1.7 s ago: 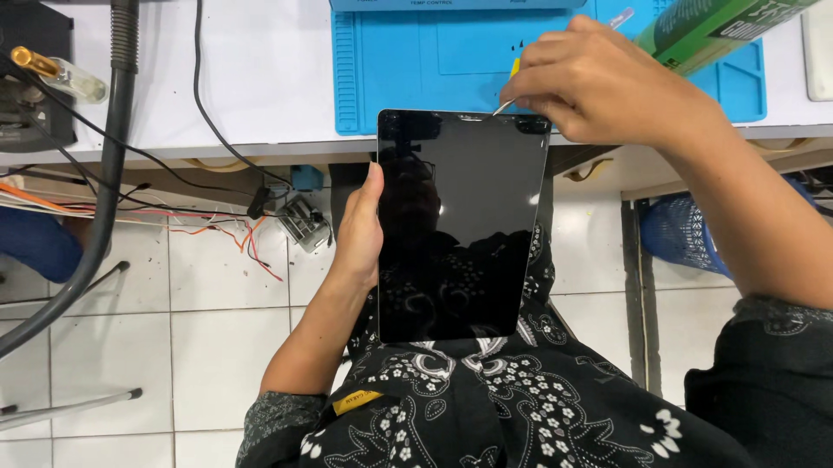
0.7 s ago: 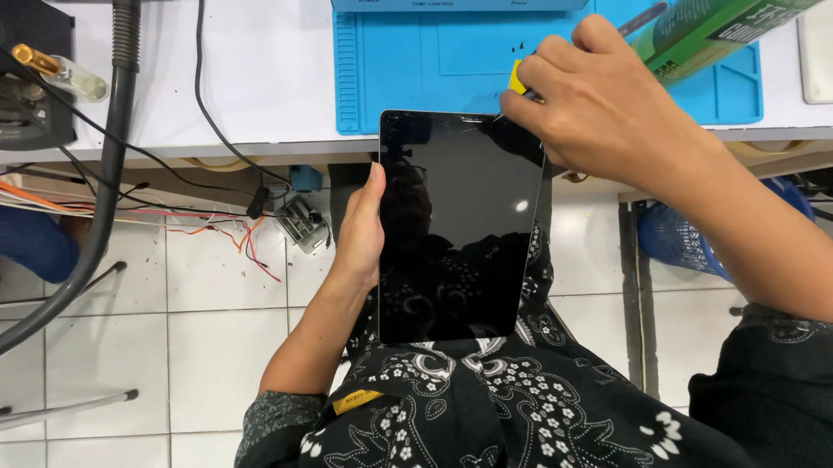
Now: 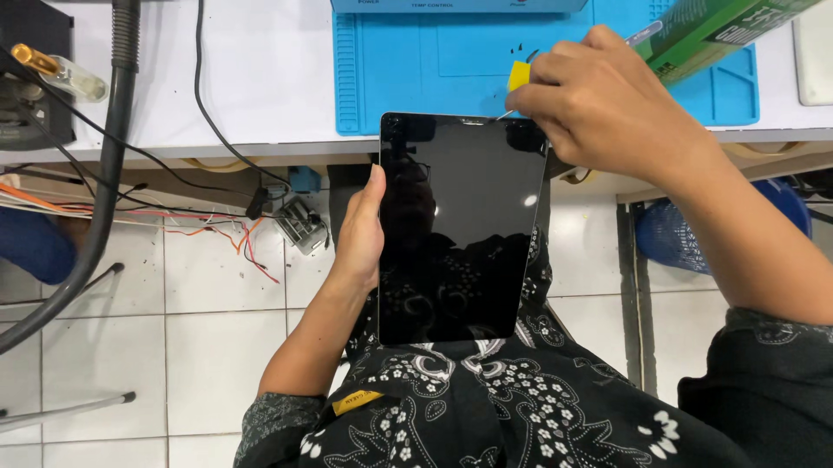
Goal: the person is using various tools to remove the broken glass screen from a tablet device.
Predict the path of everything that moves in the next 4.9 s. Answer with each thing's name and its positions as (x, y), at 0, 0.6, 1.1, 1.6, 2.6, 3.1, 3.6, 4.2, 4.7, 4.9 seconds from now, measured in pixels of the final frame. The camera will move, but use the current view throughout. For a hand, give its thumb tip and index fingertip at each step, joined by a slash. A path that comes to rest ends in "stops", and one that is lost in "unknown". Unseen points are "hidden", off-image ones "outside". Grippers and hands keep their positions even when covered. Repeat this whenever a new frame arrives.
metal tweezers: (510, 112) (535, 97) (512, 113) (504, 117) (509, 108) (505, 109) (513, 105) (504, 98) (567, 55) (573, 61)
right hand: (540, 99)/(514, 110) (555, 93)/(532, 103) (530, 105)/(513, 115) (538, 109)/(512, 109) (543, 96)/(504, 112) (516, 108)/(498, 115) (494, 128)/(487, 115) (504, 107)/(507, 103) (584, 74)/(576, 59) (575, 77)/(564, 56)

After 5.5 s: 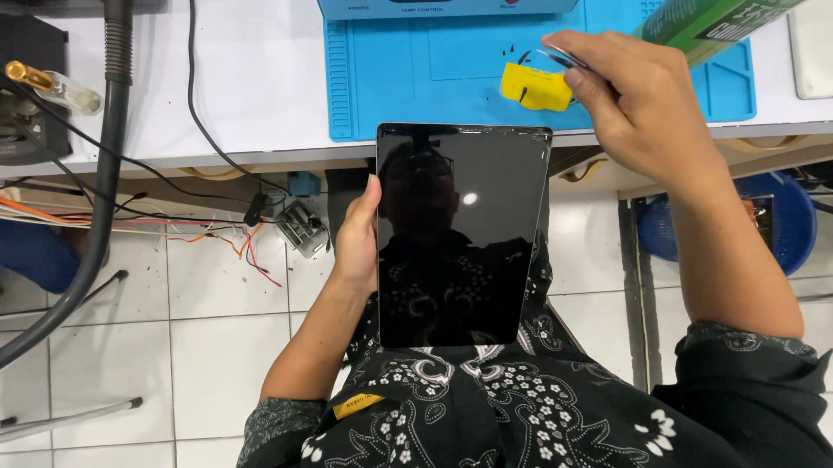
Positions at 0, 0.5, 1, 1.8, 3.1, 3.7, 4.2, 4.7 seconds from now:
metal tweezers: (562, 58) (487, 118) (471, 126) (469, 126) (473, 125) (520, 64) (476, 129) (462, 156)
left hand: (373, 177)/(409, 188) (378, 177)/(419, 192) (375, 174)/(417, 194) (376, 175)/(415, 202) (375, 178)/(395, 183) (378, 175)/(412, 191) (376, 181)/(398, 183) (379, 173)/(382, 205)
right hand: (573, 71)/(551, 40) (509, 115)/(498, 108) (489, 128)/(488, 117) (486, 124)/(483, 122) (449, 124)/(511, 128) (504, 76)/(530, 66) (483, 108)/(465, 112) (455, 133)/(452, 134)

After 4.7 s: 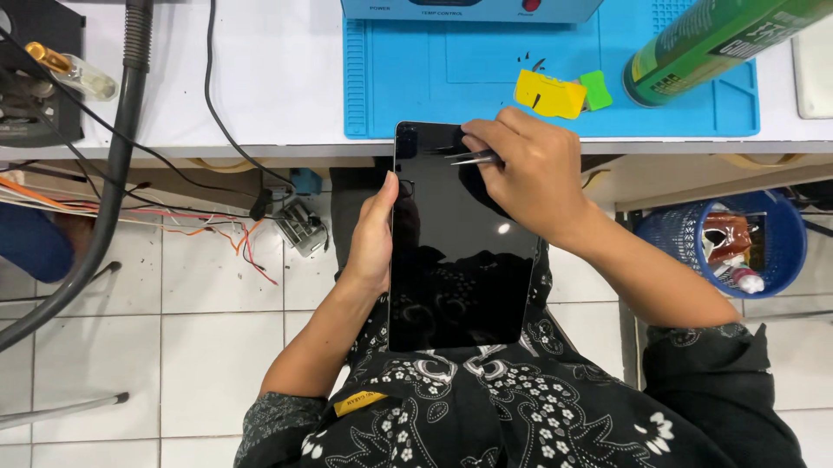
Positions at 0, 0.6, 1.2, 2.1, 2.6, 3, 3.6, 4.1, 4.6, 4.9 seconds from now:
metal tweezers: (476, 157) (452, 135) (533, 78) (454, 131) (448, 131) (535, 38) (540, 75) (476, 128) (467, 127) (465, 129)
left hand: (394, 171)/(394, 202) (393, 172)/(399, 182) (390, 177)/(407, 181) (392, 174)/(397, 177) (393, 174)/(397, 173) (391, 173)/(405, 166) (391, 169)/(422, 161) (384, 173)/(412, 178) (389, 168)/(419, 176) (390, 169)/(419, 176)
right hand: (470, 134)/(467, 135) (479, 132)/(475, 127) (548, 80)/(540, 68) (480, 131)/(475, 123) (489, 121)/(478, 125) (545, 52)/(549, 45) (543, 82)/(553, 79) (490, 128)/(484, 125) stops

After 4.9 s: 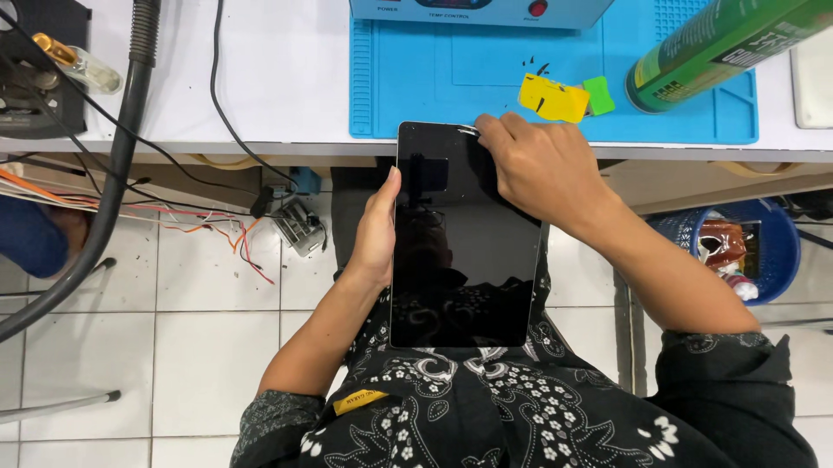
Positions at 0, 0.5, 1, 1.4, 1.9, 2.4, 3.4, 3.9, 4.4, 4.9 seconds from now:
metal tweezers: (470, 130) (470, 130) (470, 129) (465, 129) (465, 129) (465, 127) (467, 102) (446, 127) (444, 138) (446, 150)
left hand: (395, 168)/(423, 176) (389, 173)/(418, 175) (385, 176)/(408, 177) (388, 176)/(409, 177) (386, 176)/(406, 180) (389, 175)/(407, 181) (398, 169)/(421, 165) (399, 168)/(417, 167) (398, 170)/(411, 170) (399, 170)/(409, 173)
right hand: (492, 134)/(485, 128) (497, 130)/(489, 127) (503, 131)/(489, 130) (499, 135)/(486, 128) (494, 132)/(487, 131) (492, 127)/(486, 135) (456, 128)/(459, 125) (475, 122)/(477, 127) (489, 119)/(488, 125) (478, 110)/(477, 128)

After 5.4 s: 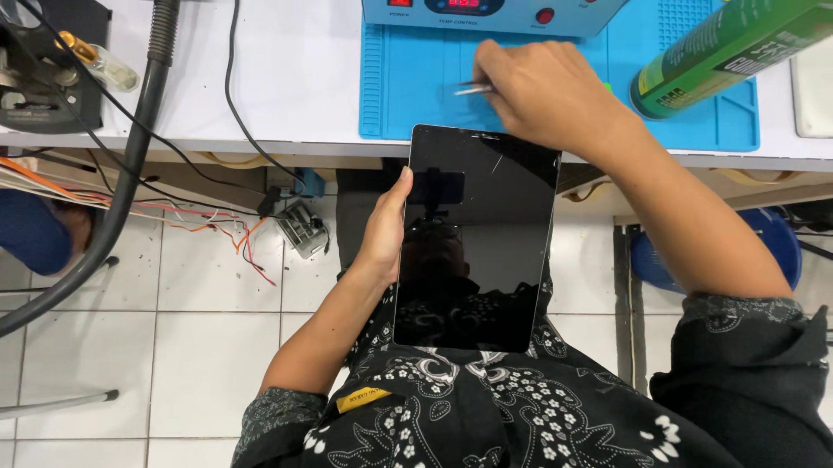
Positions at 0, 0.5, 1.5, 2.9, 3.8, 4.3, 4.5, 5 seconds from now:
metal tweezers: (476, 88) (508, 95) (481, 135) (480, 125) (478, 121) (473, 119) (475, 116) (464, 109)
right hand: (500, 88)/(494, 82) (548, 86)/(532, 66) (500, 141)/(499, 143) (495, 128)/(511, 133) (492, 125)/(504, 125) (486, 122)/(511, 127) (485, 122)/(513, 128) (454, 137)/(457, 125)

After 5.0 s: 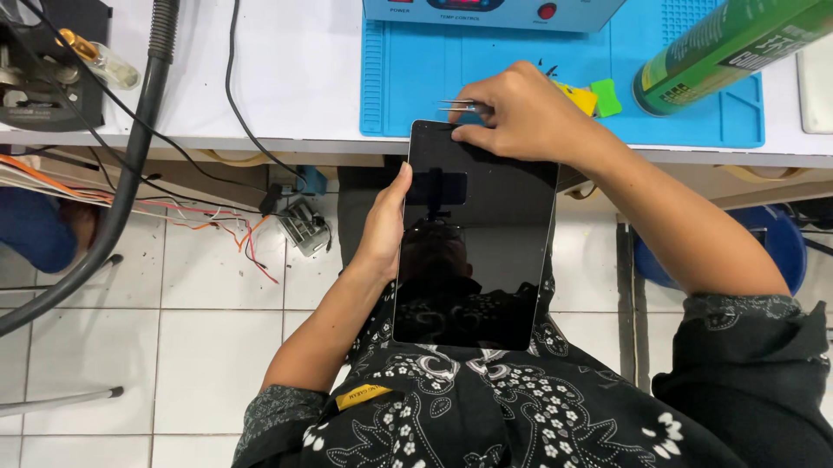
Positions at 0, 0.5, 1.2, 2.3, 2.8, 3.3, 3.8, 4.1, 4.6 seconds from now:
metal tweezers: (466, 105) (444, 130) (440, 140) (467, 114) (480, 99) (490, 85) (526, 66) (585, 34) (576, 43)
thin black glass shard: hidden hidden hidden hidden hidden (481, 120) (501, 116) (534, 83) hidden
right hand: (456, 134)/(459, 122) (475, 124)/(487, 126) (470, 121)/(483, 123) (484, 122)/(490, 126) (468, 115)/(496, 129) (481, 110)/(488, 126) (500, 97)/(507, 109) (535, 69)/(536, 76) (552, 44)/(554, 49)

